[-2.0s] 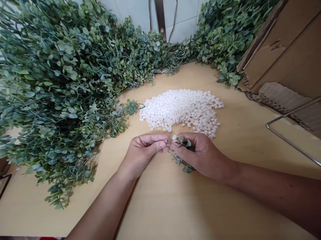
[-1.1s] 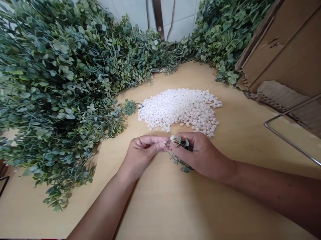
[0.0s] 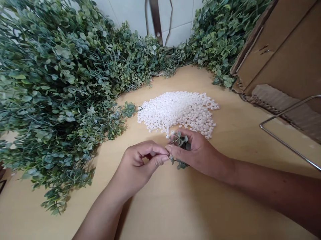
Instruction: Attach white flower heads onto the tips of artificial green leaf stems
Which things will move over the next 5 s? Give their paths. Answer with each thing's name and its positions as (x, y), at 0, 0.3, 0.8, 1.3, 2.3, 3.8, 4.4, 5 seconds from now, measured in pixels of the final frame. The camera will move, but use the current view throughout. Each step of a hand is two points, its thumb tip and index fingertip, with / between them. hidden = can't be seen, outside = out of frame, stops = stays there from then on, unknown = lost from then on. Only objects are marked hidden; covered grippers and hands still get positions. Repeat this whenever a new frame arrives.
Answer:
green leaf sprig: (181, 149) (178, 150) (178, 148) (179, 147) (183, 142) (184, 143) (185, 143) (183, 144)
small white flower head: hidden hidden (151, 131) (154, 134) (162, 141) (164, 142) (165, 143) (167, 143)
left hand: (167, 159)/(168, 159) (166, 155)/(165, 154) (151, 133)/(153, 129) (157, 134)/(157, 134) (167, 143)/(166, 139) (170, 145)/(165, 142) (171, 145)/(166, 143) (173, 146)/(167, 144)
right hand: (167, 148)/(174, 149) (166, 157)/(172, 160) (167, 149)/(173, 157) (167, 148)/(173, 155) (173, 144)/(180, 151) (172, 144)/(183, 151) (172, 145)/(179, 152) (171, 146)/(179, 153)

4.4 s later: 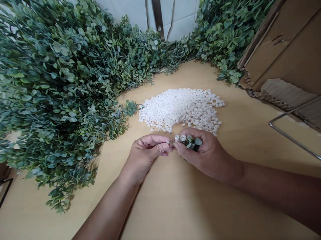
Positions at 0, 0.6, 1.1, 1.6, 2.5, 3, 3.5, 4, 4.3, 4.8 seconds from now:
green leaf sprig: (130, 108) (130, 108) (130, 108) (130, 108) (145, 105) (161, 142) (169, 151) (166, 151) (167, 145) (169, 149)
left hand: (176, 145)/(170, 142) (177, 145)/(171, 143) (170, 142)/(171, 143) (178, 147)/(176, 150) (149, 130)/(150, 126) (155, 136)/(152, 129) (146, 131)/(148, 129) (150, 130)/(153, 129) (157, 133)/(154, 132) (158, 137)/(156, 132)

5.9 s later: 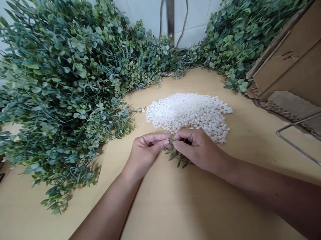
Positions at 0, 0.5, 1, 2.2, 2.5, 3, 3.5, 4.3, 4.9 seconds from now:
green leaf sprig: (178, 153) (177, 152) (182, 150) (177, 148) (179, 146) (181, 148) (183, 148) (182, 150) (182, 151)
small white flower head: (169, 139) (170, 139) hidden (169, 135) (173, 132) (172, 132) (174, 132) (174, 133) (173, 135)
small white flower head: hidden hidden hidden hidden (155, 130) (166, 136) (167, 135) (168, 137) (167, 138)
left hand: (175, 143)/(170, 137) (176, 142)/(173, 137) (172, 141)/(172, 137) (154, 128)/(158, 128) (158, 127)/(156, 129) (172, 136)/(168, 133) (173, 137)/(168, 132) (174, 139)/(170, 136) (174, 140)/(171, 136)
right hand: (174, 142)/(185, 151) (172, 142)/(183, 151) (175, 135)/(180, 140) (171, 139)/(179, 148) (173, 136)/(181, 145) (171, 139)/(171, 147) (175, 138)/(182, 145) (174, 139)/(179, 147) (175, 142)/(178, 149)

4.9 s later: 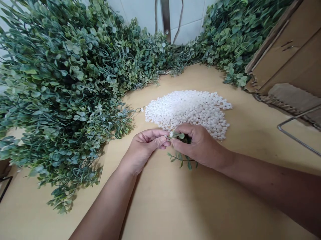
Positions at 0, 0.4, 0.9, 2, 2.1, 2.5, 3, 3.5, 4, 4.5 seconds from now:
green leaf sprig: (182, 149) (182, 150) (181, 149) (180, 148) (180, 148) (179, 146) (181, 142) (176, 140) (179, 133) (182, 131)
left hand: (172, 138)/(169, 135) (173, 138)/(169, 134) (176, 140)/(170, 136) (174, 137)/(169, 133) (175, 136)/(170, 134) (176, 137)/(171, 135) (173, 147)/(169, 140) (170, 138)/(163, 133) (159, 128)/(162, 124) (165, 127)/(163, 123)
right hand: (174, 140)/(178, 147) (174, 140)/(176, 146) (175, 139)/(177, 146) (174, 138)/(178, 145) (174, 137)/(179, 145) (173, 136)/(176, 145) (173, 131)/(185, 137) (171, 145)/(178, 148) (175, 138)/(181, 143) (172, 135)/(177, 141)

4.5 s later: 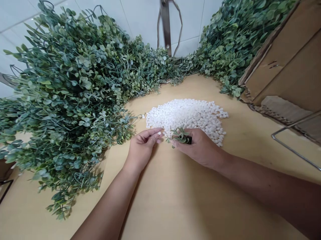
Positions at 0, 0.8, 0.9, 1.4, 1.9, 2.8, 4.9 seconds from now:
small white flower head: (160, 133) (171, 161) stops
left hand: (164, 134)/(162, 130) (171, 140)/(167, 135) (172, 141)/(168, 137) (172, 141)/(170, 138) (174, 139)/(169, 136) (173, 140)/(169, 136) (172, 138)/(172, 146)
right hand: (171, 142)/(175, 147) (172, 139)/(176, 143) (173, 138)/(176, 142) (173, 140)/(179, 143) (174, 141)/(184, 145) (174, 139)/(185, 144) unknown

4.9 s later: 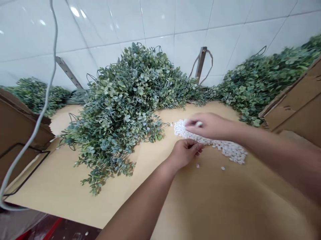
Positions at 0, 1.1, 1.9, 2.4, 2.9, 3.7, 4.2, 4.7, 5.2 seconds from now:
green leaf sprig: hidden (213, 154) (213, 159) (228, 158) (221, 166) (219, 165) stops
small white flower head: (198, 166) (198, 166) hidden hidden (208, 152) (213, 154) (212, 153) (211, 152) (213, 154)
left hand: (203, 145)/(202, 152) (204, 141)/(203, 140) (208, 150)/(206, 149) (194, 162)/(200, 167) (216, 155)/(211, 153) (221, 156)/(213, 154) stops

